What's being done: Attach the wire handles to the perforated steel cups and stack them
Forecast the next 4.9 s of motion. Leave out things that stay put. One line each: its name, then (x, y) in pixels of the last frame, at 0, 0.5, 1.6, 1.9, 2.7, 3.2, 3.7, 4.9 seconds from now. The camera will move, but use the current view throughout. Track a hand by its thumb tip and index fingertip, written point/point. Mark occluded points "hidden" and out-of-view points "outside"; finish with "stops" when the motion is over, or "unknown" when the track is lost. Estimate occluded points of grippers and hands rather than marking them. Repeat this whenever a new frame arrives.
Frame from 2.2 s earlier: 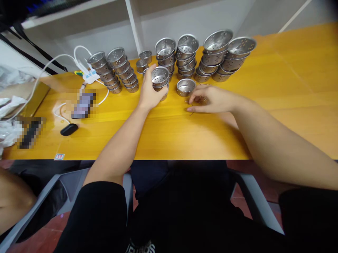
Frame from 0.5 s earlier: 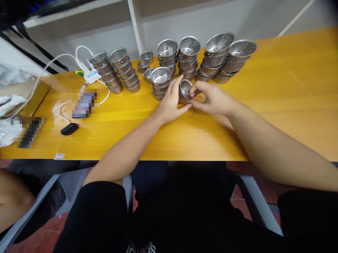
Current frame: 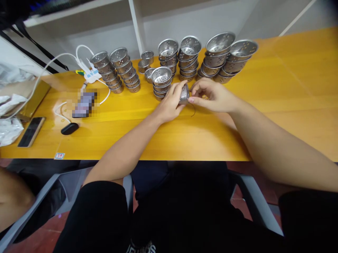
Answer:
stack of perforated steel cups: (162, 83) (162, 83) (162, 83) (162, 83) (165, 85) (181, 78) stops
perforated steel cup: (183, 94) (185, 94) (154, 64) (162, 71) (164, 73) (182, 68) stops
perforated steel cup: (148, 74) (148, 74) hidden hidden hidden (152, 75) (155, 84) (183, 94)
left hand: (185, 103)/(189, 82) (185, 102)/(189, 81) (163, 72)/(142, 48) (164, 80)/(152, 56) (173, 83)/(155, 66) (162, 86)/(159, 77) (162, 91)/(154, 88) (190, 107)/(189, 80)
right hand: (187, 102)/(191, 98) (190, 101)/(190, 98) (188, 107)/(195, 101) (188, 107)/(195, 102) (188, 107)/(194, 101) (198, 106)/(194, 99) (190, 104)/(192, 100) (183, 110)/(181, 99)

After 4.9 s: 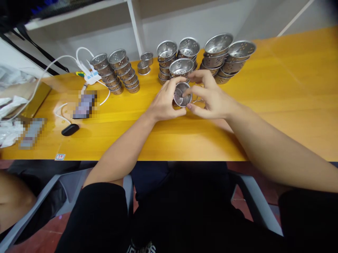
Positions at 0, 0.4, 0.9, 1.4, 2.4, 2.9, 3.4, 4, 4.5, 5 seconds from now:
stack of perforated steel cups: (181, 72) (181, 72) (181, 72) (181, 72) (171, 83) (168, 87) (168, 86) (169, 84) (177, 85) (179, 85)
perforated steel cup: (181, 68) (181, 68) (181, 68) (181, 68) (173, 72) (170, 78) hidden hidden hidden hidden
perforated steel cup: (182, 95) (181, 97) (181, 99) (180, 101) (156, 65) (162, 66) (165, 68) (170, 71) (178, 72) (180, 73)
left hand: (189, 107)/(188, 81) (188, 111)/(190, 84) (188, 113)/(188, 88) (177, 113)/(187, 91) (160, 79)/(143, 53) (163, 72)/(149, 47) unknown
right hand: (182, 111)/(180, 100) (182, 111)/(188, 101) (185, 113)/(189, 103) (198, 109)/(200, 104) (179, 109)/(174, 82) (177, 114)/(170, 90) (178, 112)/(170, 90) (177, 108)/(179, 67) (175, 109)/(172, 76) unknown

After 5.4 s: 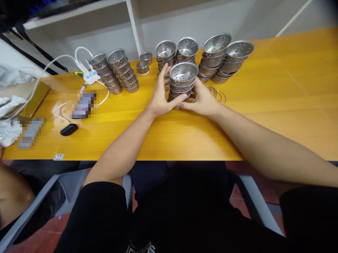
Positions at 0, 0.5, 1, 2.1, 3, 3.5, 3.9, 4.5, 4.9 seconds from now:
stack of perforated steel cups: (182, 85) (186, 82) (188, 82) (190, 80) (189, 83) (214, 58) (211, 60) (187, 78) (161, 77)
perforated steel cup: (183, 74) (189, 70) (191, 69) (191, 69) (190, 71) (221, 42) (216, 45) (190, 68) (161, 67)
shallow perforated steel cup: (143, 67) (143, 67) (143, 67) hidden (149, 77) (178, 99) (178, 113) stops
perforated steel cup: (146, 58) (146, 58) (146, 58) (146, 53) (153, 72) (189, 97) (206, 107) stops
left hand: (181, 96)/(166, 63) (183, 100)/(177, 77) (170, 84)/(167, 81) (161, 69)/(153, 62) (158, 89)/(155, 81) (180, 111)/(179, 105) (185, 105)/(181, 101) (185, 101)/(183, 80) (165, 98)/(160, 84)
right hand: (175, 108)/(175, 77) (179, 105)/(180, 74) (180, 105)/(182, 73) (183, 103)/(180, 75) (182, 107)/(181, 77) (195, 84)/(206, 49) (186, 95)/(193, 60) (182, 100)/(180, 76) (188, 95)/(186, 76)

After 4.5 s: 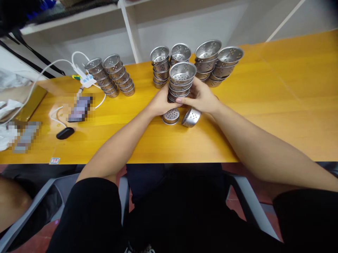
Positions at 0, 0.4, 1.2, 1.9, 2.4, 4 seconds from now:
stack of perforated steel cups: (181, 83) (156, 82) (137, 72) stops
perforated steel cup: (182, 73) (155, 72) (134, 60) stops
shallow perforated steel cup: (171, 117) (171, 117) (171, 117) (176, 111) (161, 107) (161, 107)
perforated steel cup: (191, 117) (191, 117) (187, 135) (160, 94) (162, 89) (155, 91)
left hand: (180, 104)/(178, 84) (160, 101)/(155, 88) (158, 90)/(156, 93) (164, 95)/(160, 88) (168, 91)/(161, 77) (160, 95)/(154, 80)
right hand: (176, 104)/(174, 80) (182, 99)/(180, 80) (196, 141)/(176, 119) (181, 121)/(187, 116) (177, 109)/(171, 98) (159, 96)/(154, 92)

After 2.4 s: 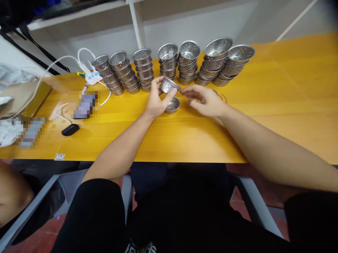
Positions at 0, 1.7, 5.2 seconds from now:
perforated steel cup: (170, 86) (162, 88) (163, 91)
left hand: (174, 89)/(167, 75) (166, 93)/(160, 77) (168, 96)/(161, 80)
right hand: (183, 107)/(178, 96) (164, 94)/(159, 90) (185, 88)/(200, 63)

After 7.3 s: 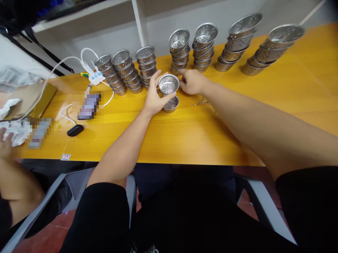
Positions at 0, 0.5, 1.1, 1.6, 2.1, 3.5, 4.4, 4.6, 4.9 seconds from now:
shallow perforated steel cup: (171, 104) (171, 104) (171, 104) (171, 104) (171, 104) (185, 110) (180, 89) (179, 90) (176, 91)
perforated steel cup: (168, 85) (172, 91) (175, 89) (179, 87) (180, 87) (172, 86) hidden hidden hidden
thin wire handle: hidden hidden hidden hidden hidden (205, 86) (185, 88) (189, 84) (183, 91)
left hand: (174, 93)/(161, 70) (180, 95)/(170, 82) (180, 97)/(173, 77) (183, 99)/(181, 76) (184, 96)/(182, 76) (185, 126)/(189, 97) (185, 98)/(180, 77) (184, 100)/(179, 80) (179, 101)/(178, 81)
right hand: (176, 83)/(173, 76) (180, 91)/(174, 93) (180, 96)/(176, 93) (176, 98)/(181, 89) (174, 97)/(182, 91) (203, 89)/(207, 89) (177, 95)/(180, 94) (180, 98)/(179, 82) (181, 105)/(181, 100)

